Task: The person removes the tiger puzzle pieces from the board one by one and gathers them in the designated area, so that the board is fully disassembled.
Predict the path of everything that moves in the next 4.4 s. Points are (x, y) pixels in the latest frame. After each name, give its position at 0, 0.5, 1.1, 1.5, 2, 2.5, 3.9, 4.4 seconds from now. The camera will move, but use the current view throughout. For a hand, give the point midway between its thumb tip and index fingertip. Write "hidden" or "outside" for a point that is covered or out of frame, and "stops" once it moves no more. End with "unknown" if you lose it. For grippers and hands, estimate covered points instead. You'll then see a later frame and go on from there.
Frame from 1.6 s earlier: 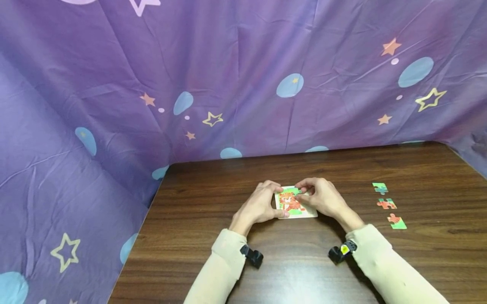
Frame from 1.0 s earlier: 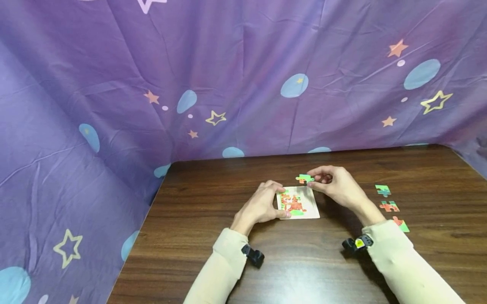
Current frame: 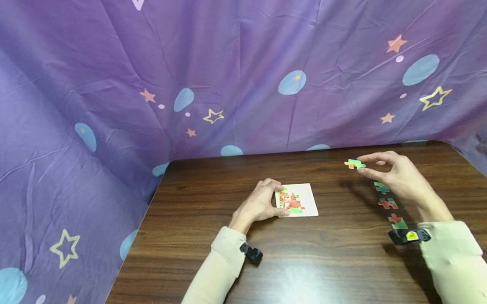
green and orange puzzle piece: (354, 164) (354, 175) (356, 182) (356, 185) stops
right hand: (361, 165) (362, 175) (363, 180) (363, 183) (362, 183) (362, 183) (358, 169) (329, 165)

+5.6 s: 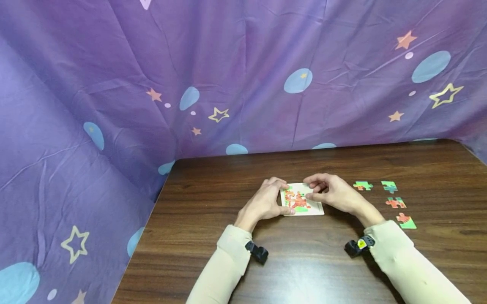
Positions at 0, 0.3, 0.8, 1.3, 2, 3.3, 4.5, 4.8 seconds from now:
orange and white puzzle piece: (300, 199) (300, 199) (300, 199) (300, 199) (299, 199) (300, 198) (312, 180) (339, 171)
right hand: (310, 189) (308, 193) (307, 196) (306, 196) (307, 196) (307, 194) (318, 179) (344, 169)

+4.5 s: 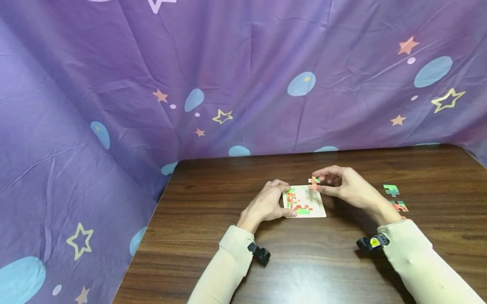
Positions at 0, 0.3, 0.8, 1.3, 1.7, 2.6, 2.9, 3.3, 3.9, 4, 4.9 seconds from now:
orange and white puzzle piece: (314, 182) (342, 173) (381, 169) (385, 183) (375, 202) (372, 206) stops
right hand: (320, 181) (346, 171) (384, 168) (389, 180) (380, 197) (375, 202) (376, 202) (375, 202) (376, 201) (376, 201) (379, 183)

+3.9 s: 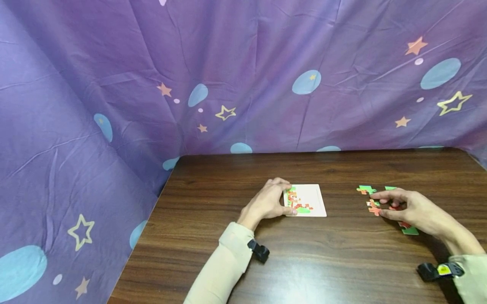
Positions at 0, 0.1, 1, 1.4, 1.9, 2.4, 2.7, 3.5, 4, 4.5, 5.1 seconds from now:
right hand: (378, 202) (378, 202) (381, 184) (365, 177) (331, 188) (314, 203) (313, 206) stops

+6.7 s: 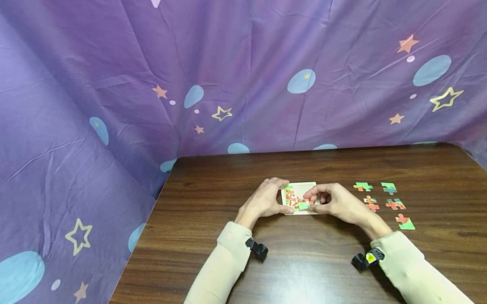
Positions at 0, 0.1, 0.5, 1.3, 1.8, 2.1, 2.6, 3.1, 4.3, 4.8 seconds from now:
orange puzzle piece with green edge: (303, 204) (304, 203) (312, 193) (364, 182) (375, 194) (380, 209) (379, 219) stops
right hand: (313, 203) (313, 201) (321, 191) (372, 178) (384, 190) (388, 204) (386, 214) (385, 217) (385, 217) (389, 207)

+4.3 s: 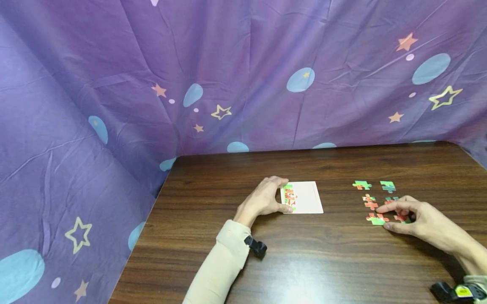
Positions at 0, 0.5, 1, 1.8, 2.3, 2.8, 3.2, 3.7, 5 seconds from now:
right hand: (383, 215) (388, 205) (377, 182) (319, 172) (308, 179) (307, 184) (305, 188) (301, 193) (300, 194)

